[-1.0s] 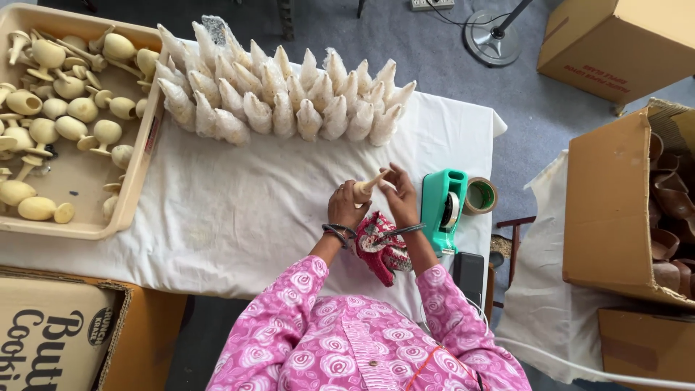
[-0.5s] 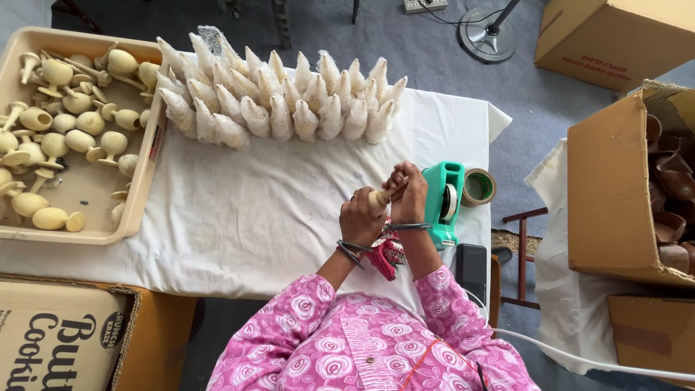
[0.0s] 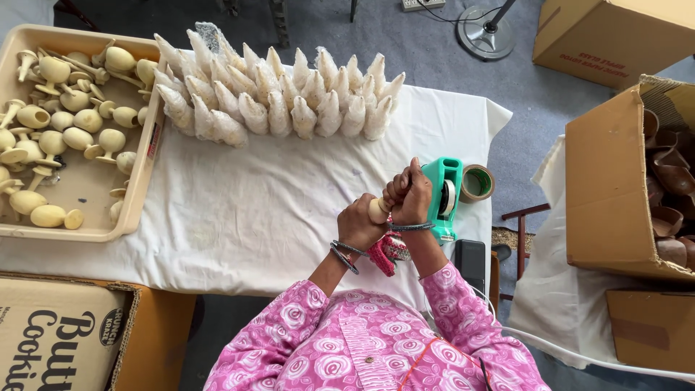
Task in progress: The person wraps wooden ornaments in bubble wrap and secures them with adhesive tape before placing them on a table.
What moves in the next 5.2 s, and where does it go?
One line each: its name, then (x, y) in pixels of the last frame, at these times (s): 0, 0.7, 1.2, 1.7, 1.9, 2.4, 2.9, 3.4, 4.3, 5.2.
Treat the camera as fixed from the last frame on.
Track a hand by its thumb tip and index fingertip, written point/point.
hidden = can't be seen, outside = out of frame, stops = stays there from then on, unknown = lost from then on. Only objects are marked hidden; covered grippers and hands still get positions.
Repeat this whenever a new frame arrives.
wooden ornament with long spire: (379, 210) (345, 192) (338, 200) (349, 209) (357, 202) (361, 207) (369, 202) (372, 210) (357, 209) (340, 200)
red and white knitted cloth: (388, 252) (371, 237) (368, 218) (371, 220) (370, 213) (369, 224) (380, 207) (379, 219) (368, 239) (371, 235)
left hand: (386, 214)/(375, 203) (356, 196)/(347, 177) (319, 187)/(335, 190) (329, 184)/(359, 191) (340, 187)/(349, 183) (340, 191)/(368, 191) (368, 207)/(366, 210) (362, 204)/(367, 216) (337, 192)/(357, 201) (349, 212)/(343, 187)
right hand: (420, 159)/(409, 185) (364, 239)/(371, 212) (380, 202)/(383, 192) (370, 195)/(356, 189) (375, 196)/(370, 189) (376, 199)/(372, 193) (381, 189)/(382, 176) (387, 184)/(384, 181) (372, 204)/(362, 195) (362, 219)/(364, 207)

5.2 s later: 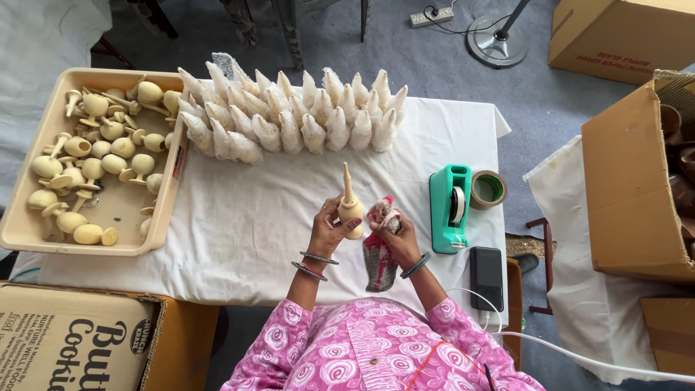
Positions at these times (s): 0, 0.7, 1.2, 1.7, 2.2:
wooden ornament with long spire: (350, 209) (365, 216) (353, 222) (359, 213) (358, 219)
red and white knitted cloth: (380, 241) (379, 246) (390, 242) (362, 262) (361, 265)
left hand: (359, 219)/(352, 196) (365, 233)/(355, 196) (360, 226)/(349, 198) (366, 219)/(361, 191) (362, 231)/(358, 208)
right hand: (372, 226)/(375, 215) (392, 227)/(376, 202) (388, 226)/(375, 214) (368, 245)/(368, 227) (366, 243)/(365, 229)

